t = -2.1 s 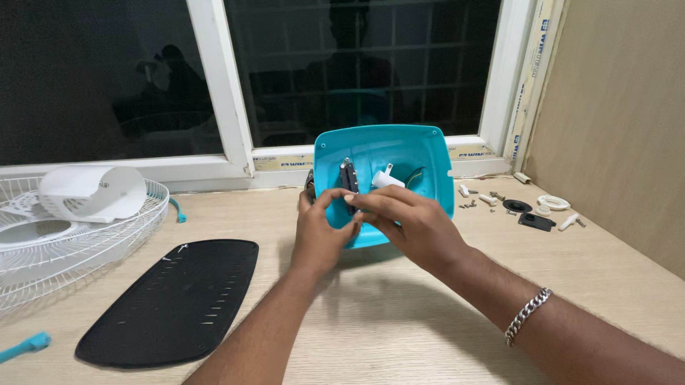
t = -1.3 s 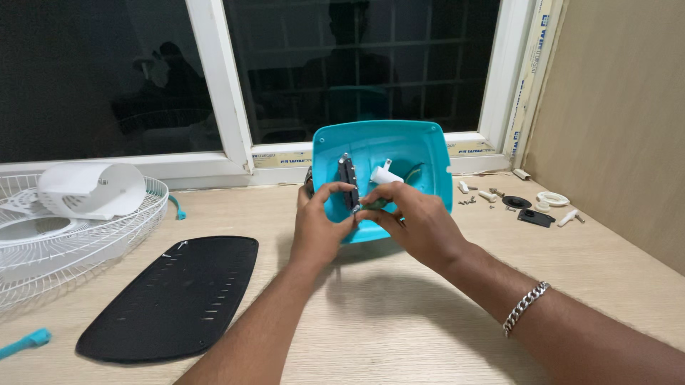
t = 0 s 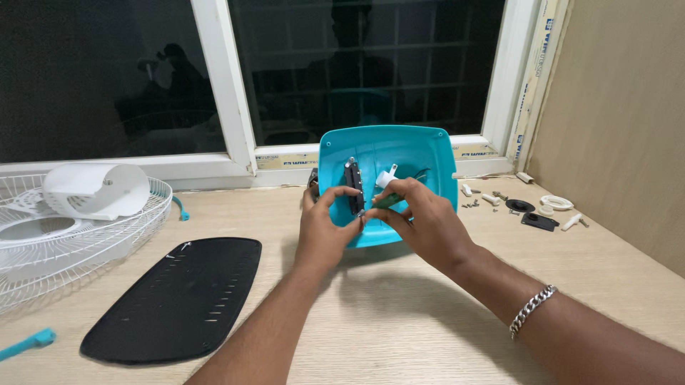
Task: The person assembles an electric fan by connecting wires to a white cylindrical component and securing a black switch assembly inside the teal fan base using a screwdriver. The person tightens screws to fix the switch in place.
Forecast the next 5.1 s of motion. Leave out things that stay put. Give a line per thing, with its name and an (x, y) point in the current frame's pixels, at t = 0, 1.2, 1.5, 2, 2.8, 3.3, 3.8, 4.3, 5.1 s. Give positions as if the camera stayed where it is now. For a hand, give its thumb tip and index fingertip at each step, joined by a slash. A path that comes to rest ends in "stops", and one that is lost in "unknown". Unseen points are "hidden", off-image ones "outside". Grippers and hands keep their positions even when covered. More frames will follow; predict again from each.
green-handled screwdriver: (385, 201) (374, 227) (373, 228) (378, 233) (384, 234) stops
left hand: (368, 218)/(354, 193) (346, 220)/(324, 195) (354, 225)/(315, 197) (353, 226)/(325, 194) (353, 227)/(327, 192) (351, 228)/(315, 188) (343, 232)/(324, 193) stops
right hand: (376, 216)/(384, 190) (377, 227)/(383, 239) (386, 243)/(393, 248) (381, 232)/(376, 238) (380, 236)/(386, 246) (381, 227)/(377, 235) (387, 239)/(387, 240) (373, 226)/(371, 240) (377, 231)/(381, 241)

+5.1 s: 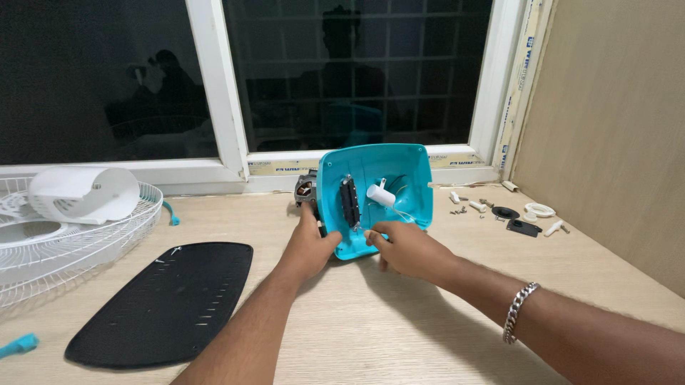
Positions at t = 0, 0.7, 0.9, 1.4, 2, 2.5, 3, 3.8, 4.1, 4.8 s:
green-handled screwdriver: (377, 236) (377, 238) (377, 239) (378, 237) hidden hidden (377, 236) (428, 191) (473, 192) (479, 232)
right hand: (370, 236)/(374, 246) (371, 241)/(372, 241) (371, 243)/(370, 245) (371, 240)/(372, 243) (384, 250)/(385, 251) (369, 237)/(360, 249) (372, 230)/(366, 233) (405, 200)/(423, 213) (456, 196)/(466, 199) (469, 237)/(470, 235)

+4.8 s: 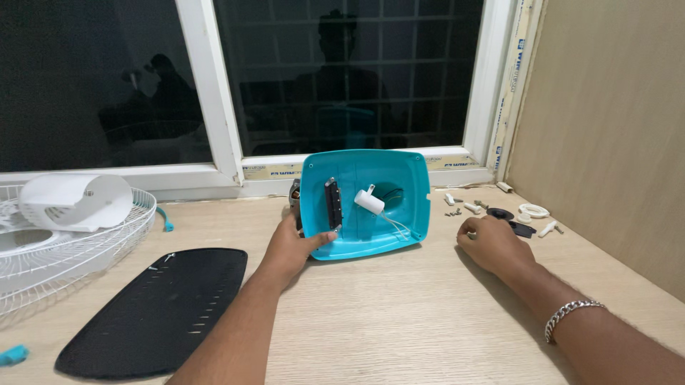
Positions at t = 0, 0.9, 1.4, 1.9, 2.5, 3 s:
green-handled screwdriver: (471, 234) (482, 248) (490, 259) stops
left hand: (337, 238)/(311, 208) (151, 277)/(149, 259) (158, 259)/(165, 248) (150, 269)/(168, 251) (179, 262)/(181, 254) (180, 262)/(183, 257)
right hand: (461, 239)/(462, 238) (410, 229)/(412, 225) (403, 239)/(405, 239) (400, 246)/(403, 245) (397, 251)/(401, 249) (399, 250)/(403, 251)

